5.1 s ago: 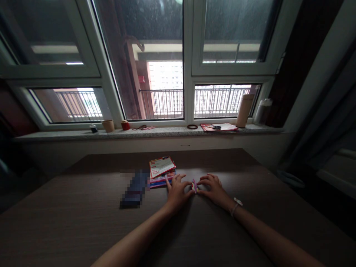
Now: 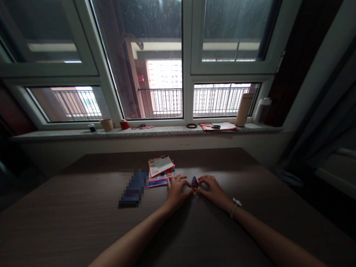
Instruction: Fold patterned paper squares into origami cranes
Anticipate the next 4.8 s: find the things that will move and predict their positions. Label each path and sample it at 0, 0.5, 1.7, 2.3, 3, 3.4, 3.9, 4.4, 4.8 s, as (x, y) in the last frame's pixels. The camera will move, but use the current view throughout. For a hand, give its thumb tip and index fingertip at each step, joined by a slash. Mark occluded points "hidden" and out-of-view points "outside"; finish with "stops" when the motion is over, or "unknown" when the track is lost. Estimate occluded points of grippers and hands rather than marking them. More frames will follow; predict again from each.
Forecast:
folded patterned origami paper: (195, 186) (196, 187) (197, 188) (196, 186) (195, 184) (196, 185) (201, 180) (195, 185) (194, 186)
left hand: (193, 190)/(191, 188) (195, 191)/(194, 190) (196, 191)/(196, 191) (195, 189)/(194, 189) (192, 187)/(193, 185) (192, 187)/(193, 188) (189, 184)/(190, 183) (184, 180)/(186, 178) (185, 182)/(187, 180)
right hand: (197, 191)/(198, 186) (198, 189)/(197, 188) (198, 190)/(196, 189) (198, 188)/(197, 188) (198, 186)/(198, 187) (198, 187)/(199, 188) (203, 180)/(203, 179) (200, 187)/(199, 187) (200, 188)/(197, 188)

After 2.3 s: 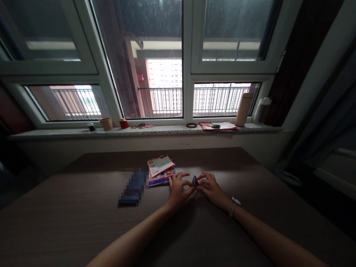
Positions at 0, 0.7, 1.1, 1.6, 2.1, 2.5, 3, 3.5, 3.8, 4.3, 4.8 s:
folded patterned origami paper: (195, 185) (195, 183) (196, 184) (200, 180) (194, 184) stops
left hand: (194, 188)/(194, 188) (191, 186)/(192, 184) (192, 186)/(192, 187) (189, 183)/(189, 182) (184, 180)/(185, 177) (185, 182)/(187, 179) (193, 188)/(193, 187) (193, 188)/(193, 186) (193, 189)/(191, 184) stops
right hand: (197, 187)/(196, 187) (197, 186)/(198, 186) (197, 186)/(198, 187) (202, 179)/(203, 178) (200, 186)/(198, 186) (199, 187)/(196, 187) (198, 189)/(196, 189) (197, 185)/(196, 181) (196, 187)/(195, 181) (196, 186)/(195, 182) (198, 185)/(198, 184)

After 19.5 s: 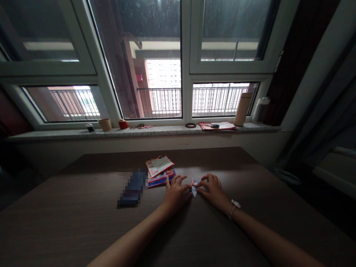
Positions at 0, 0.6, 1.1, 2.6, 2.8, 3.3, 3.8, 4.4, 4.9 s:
folded patterned origami paper: (194, 188) (195, 188) (195, 189) (195, 189) (195, 189) (195, 189) (195, 187) (200, 180) (196, 184)
left hand: (190, 193)/(192, 189) (190, 191)/(193, 186) (191, 190)/(194, 187) (191, 189)/(194, 186) (192, 189)/(196, 186) (191, 190)/(192, 183) (191, 190)/(193, 183) (190, 188)/(192, 180) (191, 192)/(192, 184)
right hand: (197, 190)/(196, 187) (198, 188)/(198, 188) (197, 189)/(198, 188) (198, 189)/(198, 188) (198, 189)/(198, 188) (198, 189)/(197, 181) (198, 187)/(198, 181) (203, 176)/(204, 177) (199, 181)/(201, 183)

